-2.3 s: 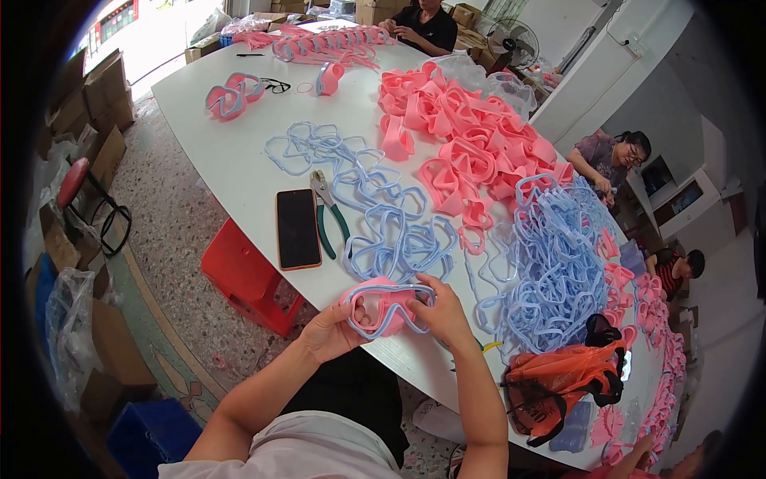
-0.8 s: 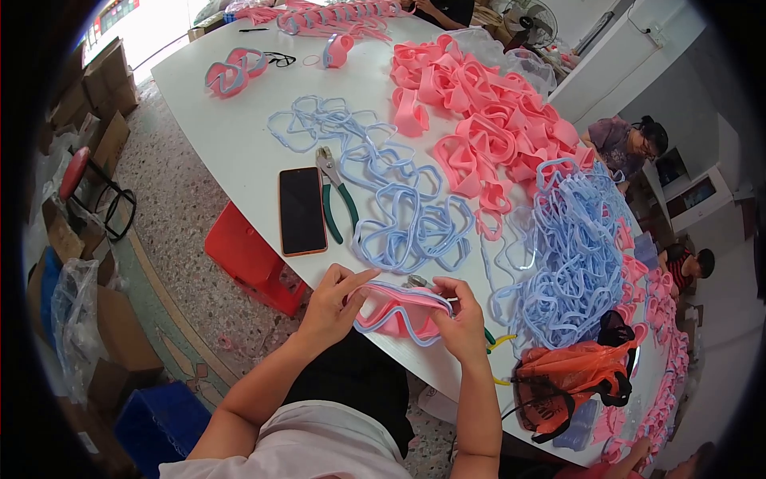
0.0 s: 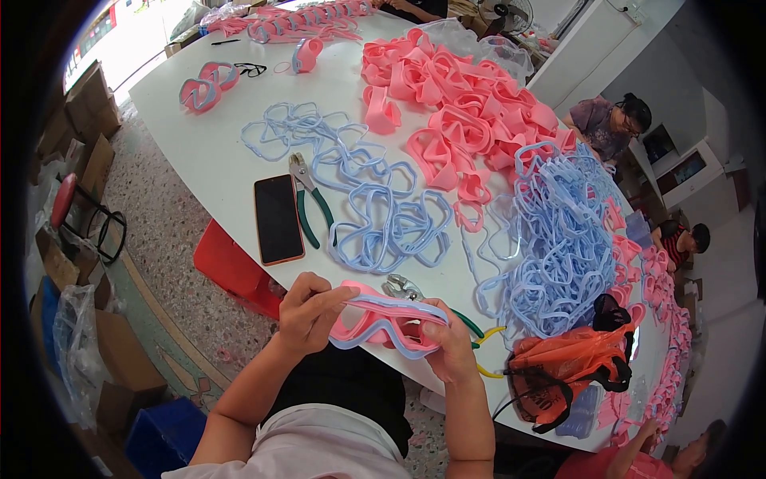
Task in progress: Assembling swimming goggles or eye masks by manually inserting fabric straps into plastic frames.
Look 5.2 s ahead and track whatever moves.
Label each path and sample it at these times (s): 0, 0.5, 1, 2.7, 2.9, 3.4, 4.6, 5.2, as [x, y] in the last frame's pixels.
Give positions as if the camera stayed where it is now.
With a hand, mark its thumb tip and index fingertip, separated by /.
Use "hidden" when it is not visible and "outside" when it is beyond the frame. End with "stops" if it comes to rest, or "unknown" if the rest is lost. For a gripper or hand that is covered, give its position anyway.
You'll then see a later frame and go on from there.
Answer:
pink goggle mask with blue frame: [385, 321] [396, 316] [409, 313] [401, 334] [393, 336] [408, 338] [414, 296] [409, 306]
left hand: [343, 301]/[353, 287] [351, 287]/[360, 270] [366, 285]/[375, 268] [392, 356]/[402, 294] [386, 354]/[397, 310] [396, 355]/[414, 311] [394, 321]/[380, 251] [396, 332]/[384, 266]
right hand: [423, 322]/[415, 304] [424, 350]/[415, 296] [423, 358]/[417, 294] [423, 311]/[428, 296] [419, 315]/[421, 300] [430, 320]/[434, 306] [588, 416]/[597, 416] [622, 410]/[629, 409]

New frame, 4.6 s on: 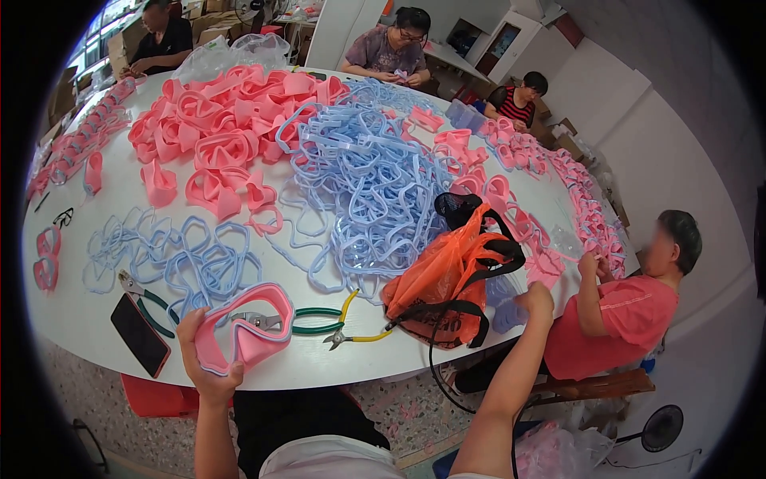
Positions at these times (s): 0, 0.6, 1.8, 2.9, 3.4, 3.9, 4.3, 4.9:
pink goggle mask with blue frame: [244, 328] [245, 339] [274, 344] [279, 361] [256, 338] [253, 339] [265, 318] [247, 316]
clear goggle lens: hidden [549, 262] [272, 343] [277, 358] [253, 332] [251, 331] [260, 310] [245, 310]
left hand: [242, 359]/[198, 312] [253, 366]/[206, 322] [288, 363]/[242, 321] [287, 383]/[252, 375] [252, 351]/[258, 316] [247, 337]/[249, 324] [214, 339]/[204, 306] [220, 326]/[204, 296]
right hand: [520, 297]/[529, 291] [540, 276]/[546, 271] [299, 338]/[282, 318] [292, 333]/[278, 317] [275, 316]/[272, 308] [275, 320]/[273, 307] [298, 314]/[293, 296] [288, 319]/[275, 285]

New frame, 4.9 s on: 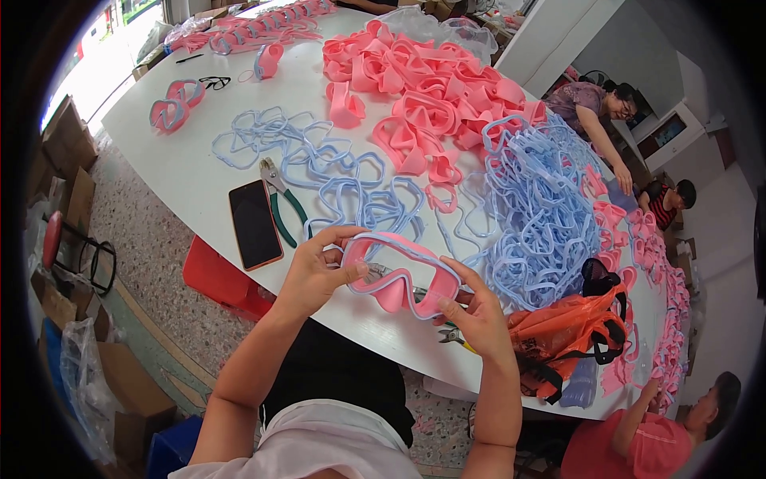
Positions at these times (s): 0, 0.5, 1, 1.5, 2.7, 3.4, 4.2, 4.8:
pink goggle mask with blue frame: [400, 274] [403, 278] [368, 288] [332, 277] [340, 296] [321, 284] [362, 304] [365, 322]
clear goggle lens: [401, 268] [404, 272] [371, 281] [332, 270] [342, 288] [321, 276] [361, 298] hidden
thin light blue goggle rim: [461, 228] [461, 228] [461, 228] [461, 228] [461, 228] [466, 194] [379, 310] [373, 334]
left hand: [367, 269]/[364, 232] [371, 285]/[363, 235] [356, 316]/[350, 265] [325, 299]/[302, 254] [331, 319]/[317, 274] [312, 307]/[294, 260] [365, 328]/[330, 267] [352, 334]/[343, 333]
right hand: [438, 299]/[441, 262] [444, 301]/[447, 265] [472, 293]/[476, 262] [472, 291]/[476, 276] [438, 251]/[444, 232] [470, 217]/[474, 212] [413, 287]/[410, 270] [391, 329]/[382, 298]

